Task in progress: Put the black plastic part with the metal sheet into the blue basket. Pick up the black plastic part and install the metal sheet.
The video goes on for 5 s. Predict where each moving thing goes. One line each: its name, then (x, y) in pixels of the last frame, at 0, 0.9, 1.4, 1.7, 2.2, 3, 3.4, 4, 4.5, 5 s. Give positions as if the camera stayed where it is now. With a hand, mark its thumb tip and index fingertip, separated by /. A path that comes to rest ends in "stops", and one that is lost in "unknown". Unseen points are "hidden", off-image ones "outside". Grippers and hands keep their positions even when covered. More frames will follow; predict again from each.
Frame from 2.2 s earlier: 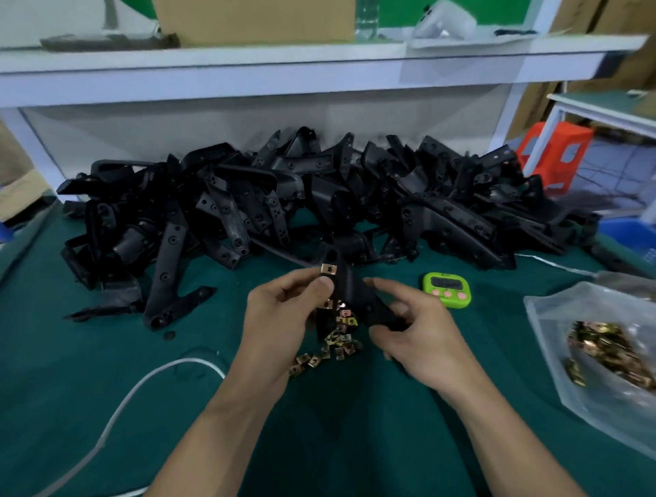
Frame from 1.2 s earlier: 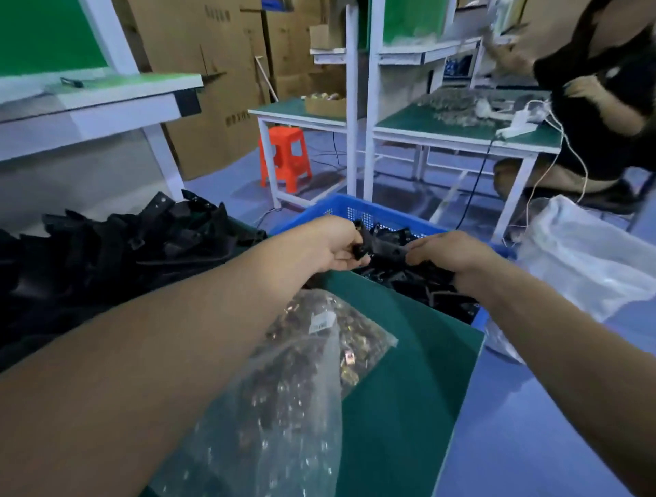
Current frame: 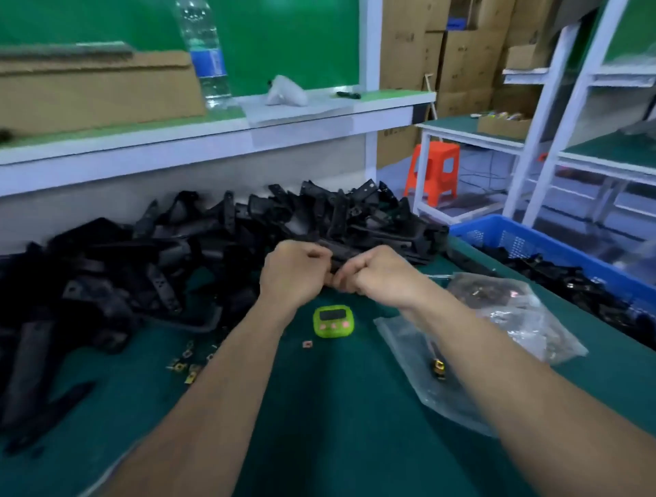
black angled plastic bracket: hidden (229, 282) (270, 256) (265, 308) (250, 370) (241, 336) (273, 330) (276, 339) (275, 337) (287, 327)
left hand: (322, 261)/(335, 256) (179, 323)/(180, 306) (199, 313)/(184, 289) (208, 342)/(221, 337) (208, 366)/(223, 342) (228, 360)/(225, 346) (242, 373)/(245, 350) (209, 379)/(213, 366) (213, 377)/(216, 366) (187, 361)/(189, 353)
right hand: (351, 290)/(333, 289) (247, 290)/(248, 271) (304, 261)/(297, 265) (299, 313)/(298, 315) (274, 338)/(290, 342) (255, 336)/(249, 345) (253, 342)/(253, 347) (262, 354)/(258, 349) (263, 338)/(259, 345) (270, 337)/(273, 332)

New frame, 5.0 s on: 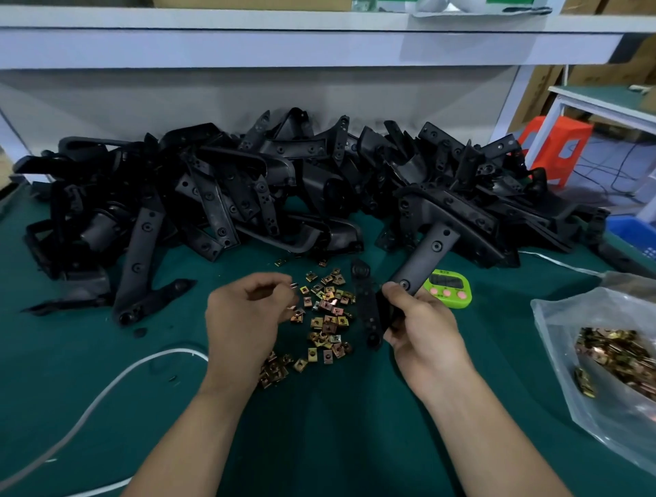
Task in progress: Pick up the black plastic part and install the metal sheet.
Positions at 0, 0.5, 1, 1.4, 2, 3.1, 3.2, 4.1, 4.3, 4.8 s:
black angled plastic bracket: (402, 281) (399, 283) (400, 281) (398, 281) (398, 281) (392, 283) (392, 283) (387, 279) stops
small brass metal clip: (293, 286) (314, 292) (314, 297) (304, 293) (309, 294) (340, 299) (340, 300) (335, 295) (332, 294) (339, 300)
left hand: (287, 287)/(292, 278) (315, 295)/(318, 276) (309, 292)/(321, 289) (311, 304)/(298, 296) (306, 293)/(312, 280) (340, 304)/(339, 289) (342, 303)/(339, 289) (332, 302)/(331, 295) (331, 303)/(329, 297) (340, 306)/(338, 301)
right hand: (378, 286)/(384, 282) (377, 287)/(385, 284) (375, 287)/(381, 284) (373, 289)/(378, 283) (373, 289)/(378, 285) (368, 288)/(371, 285) (369, 287)/(372, 284) (367, 286)/(372, 285) (366, 285)/(371, 287) (363, 288)/(368, 291)

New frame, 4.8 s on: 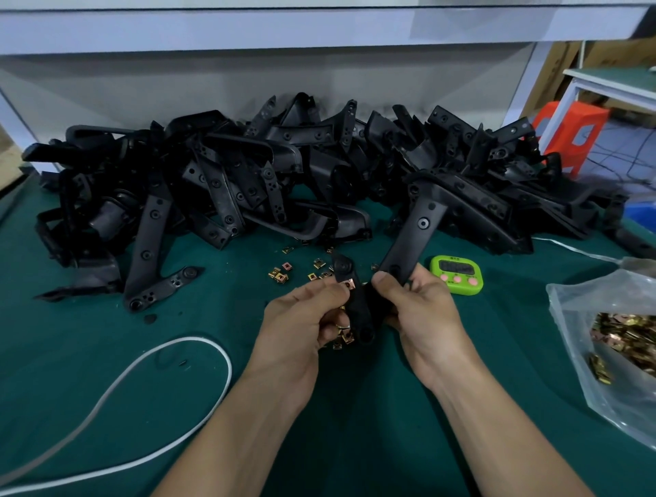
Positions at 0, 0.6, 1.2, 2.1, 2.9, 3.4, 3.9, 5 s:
black angled plastic bracket: (395, 264) (393, 267) (401, 269) (403, 267) (408, 264) (409, 264) (406, 264) (371, 268)
small brass metal clip: (347, 285) (352, 282) (356, 279) (361, 273) (367, 267) (364, 270) (359, 283) hidden
small brass metal clip: hidden hidden hidden (335, 285) (358, 305) (364, 307) (371, 316) hidden
left hand: (348, 291)/(347, 286) (347, 265)/(355, 287) (328, 317)/(328, 314) (330, 293)/(332, 281) (353, 307)/(357, 303) (359, 309)/(362, 302) (370, 322)/(367, 319) (344, 310)/(364, 289)
right hand: (372, 273)/(377, 276) (368, 277)/(372, 274) (374, 277)/(376, 270) (376, 275)/(377, 267) (381, 269)/(383, 266) (381, 269)/(386, 265) (380, 272)/(386, 270) (377, 266)/(348, 270)

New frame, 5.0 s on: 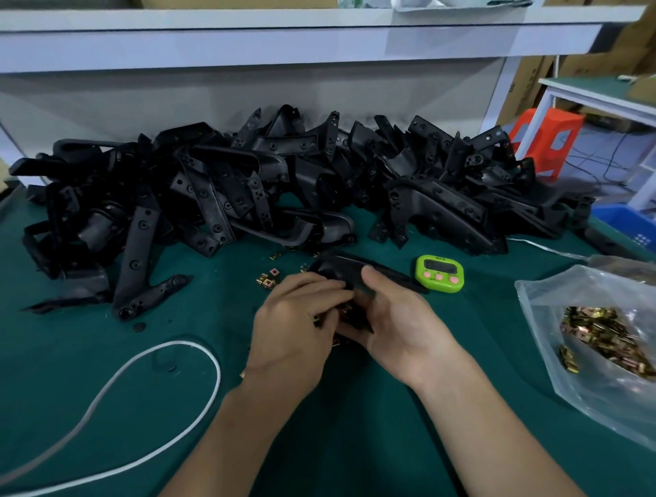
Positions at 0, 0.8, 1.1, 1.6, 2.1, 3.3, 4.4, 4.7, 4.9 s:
black angled plastic bracket: (354, 271) (350, 277) (337, 268) (358, 250) (346, 275) (415, 289) (388, 260) stops
small brass metal clip: hidden (365, 304) (380, 286) (407, 255) hidden hidden hidden hidden hidden
small brass metal clip: hidden hidden hidden (386, 228) (374, 236) hidden (350, 276) stops
left hand: (328, 311)/(347, 290) (331, 291)/(334, 261) (323, 278)/(320, 254) (342, 285)/(314, 225) (332, 291)/(334, 276) (401, 280)/(409, 283) (324, 319)/(327, 318) (316, 324)/(325, 323) (294, 315)/(310, 313)
right hand: (359, 268)/(332, 273) (356, 280)/(339, 274) (353, 272)/(350, 278) (413, 236)/(385, 255) (385, 257)/(377, 272) (399, 326)/(408, 297) (371, 273)/(364, 281) stops

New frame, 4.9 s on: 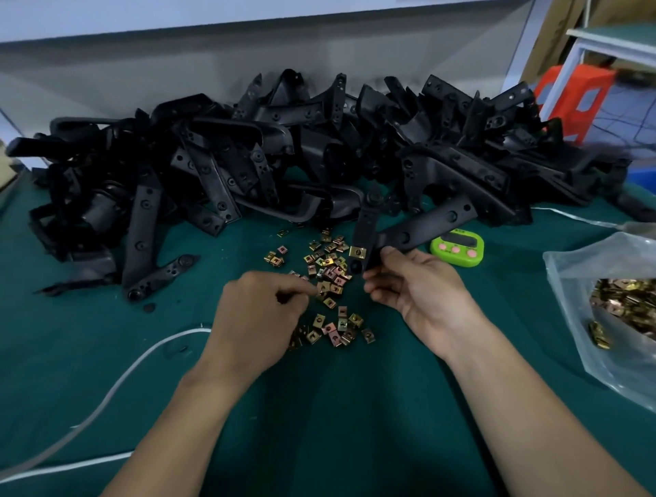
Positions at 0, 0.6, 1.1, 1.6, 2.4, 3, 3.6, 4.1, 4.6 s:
black angled plastic bracket: (398, 236) (395, 238) (385, 242) (373, 252) (367, 254) (368, 254) (455, 239) (597, 258) (612, 287)
small brass metal clip: (357, 252) (356, 255) (349, 260) (337, 288) (327, 306) (323, 312) (391, 286) (522, 296) (522, 309)
small brass metal clip: hidden (322, 287) (315, 276) (316, 268) (309, 269) (316, 272) (401, 234) (516, 233) (527, 248)
left hand: (304, 294)/(321, 292) (318, 296)/(318, 288) (311, 278)/(321, 258) (316, 276)/(317, 256) (307, 278)/(308, 259) (333, 289)/(332, 262) (393, 237)/(408, 234) (538, 303)/(525, 262) (576, 365)/(537, 256)
right hand: (381, 251)/(373, 258) (379, 251)/(373, 261) (373, 260)/(367, 267) (361, 273)/(358, 282) (355, 281)/(355, 290) (353, 283)/(351, 291) (417, 271)/(417, 279) (529, 282)/(593, 320) (539, 303)/(578, 343)

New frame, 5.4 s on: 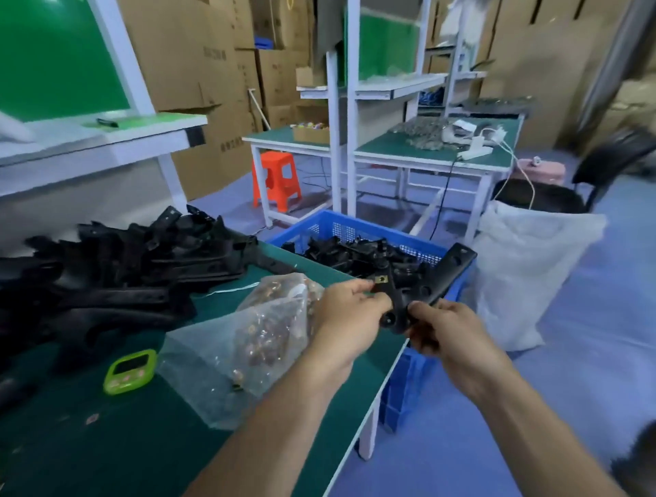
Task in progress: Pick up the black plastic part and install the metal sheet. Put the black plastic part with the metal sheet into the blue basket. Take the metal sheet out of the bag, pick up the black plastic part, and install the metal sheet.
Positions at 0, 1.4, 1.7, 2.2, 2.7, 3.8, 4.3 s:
clear plastic bag of brass clips: (238, 357) (238, 357) (257, 344) (264, 320) (260, 322) (242, 347) (242, 347)
handful of brass clips: hidden hidden hidden hidden (254, 348) (66, 432) outside
left hand: (388, 301)/(394, 295) (158, 338)/(165, 329) (207, 385)/(208, 353) (228, 391)/(210, 311) (233, 388)/(199, 309) outside outside
right hand: (408, 305)/(412, 318) (248, 346)/(223, 360) (233, 414)/(219, 434) (242, 379)/(249, 358) (261, 375)/(266, 353) (31, 449)/(49, 445) outside

